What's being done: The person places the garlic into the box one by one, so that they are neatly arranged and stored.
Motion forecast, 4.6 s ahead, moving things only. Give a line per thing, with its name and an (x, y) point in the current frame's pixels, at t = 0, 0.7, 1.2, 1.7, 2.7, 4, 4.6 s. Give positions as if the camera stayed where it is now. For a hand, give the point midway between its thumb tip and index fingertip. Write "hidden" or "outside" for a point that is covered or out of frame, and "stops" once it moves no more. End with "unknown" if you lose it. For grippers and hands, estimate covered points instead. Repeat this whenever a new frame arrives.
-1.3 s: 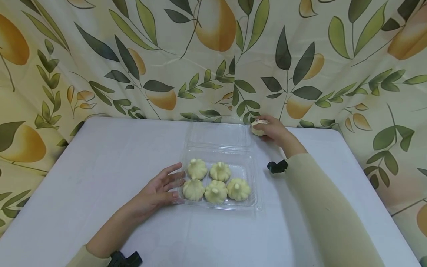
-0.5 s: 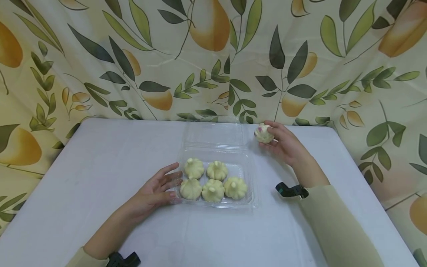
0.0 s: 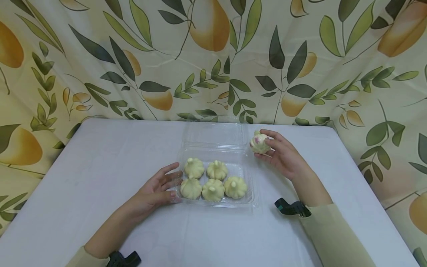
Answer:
white garlic bulb: (260, 143) (250, 151) (245, 153) (240, 155) (235, 163) (235, 167) (235, 169)
right hand: (269, 136) (259, 144) (252, 148) (244, 155) (238, 165) (241, 163) (242, 160)

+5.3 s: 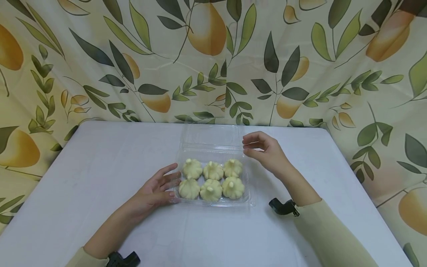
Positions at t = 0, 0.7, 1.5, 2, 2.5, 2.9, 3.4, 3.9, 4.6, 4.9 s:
right hand: (251, 145) (258, 131) (252, 133) (252, 132) (255, 128) (257, 127) (258, 129) (261, 141) (265, 160) (263, 167)

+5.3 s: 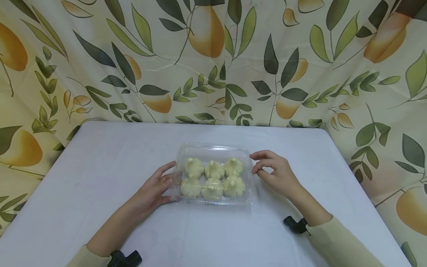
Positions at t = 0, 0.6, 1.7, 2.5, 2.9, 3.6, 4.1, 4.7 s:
clear plastic clamshell box: (213, 174) (214, 174) (214, 172) (218, 163) stops
left hand: (182, 170) (182, 173) (182, 187) (191, 182) (192, 187) stops
right hand: (264, 171) (267, 167) (260, 195) (260, 188) (258, 190) stops

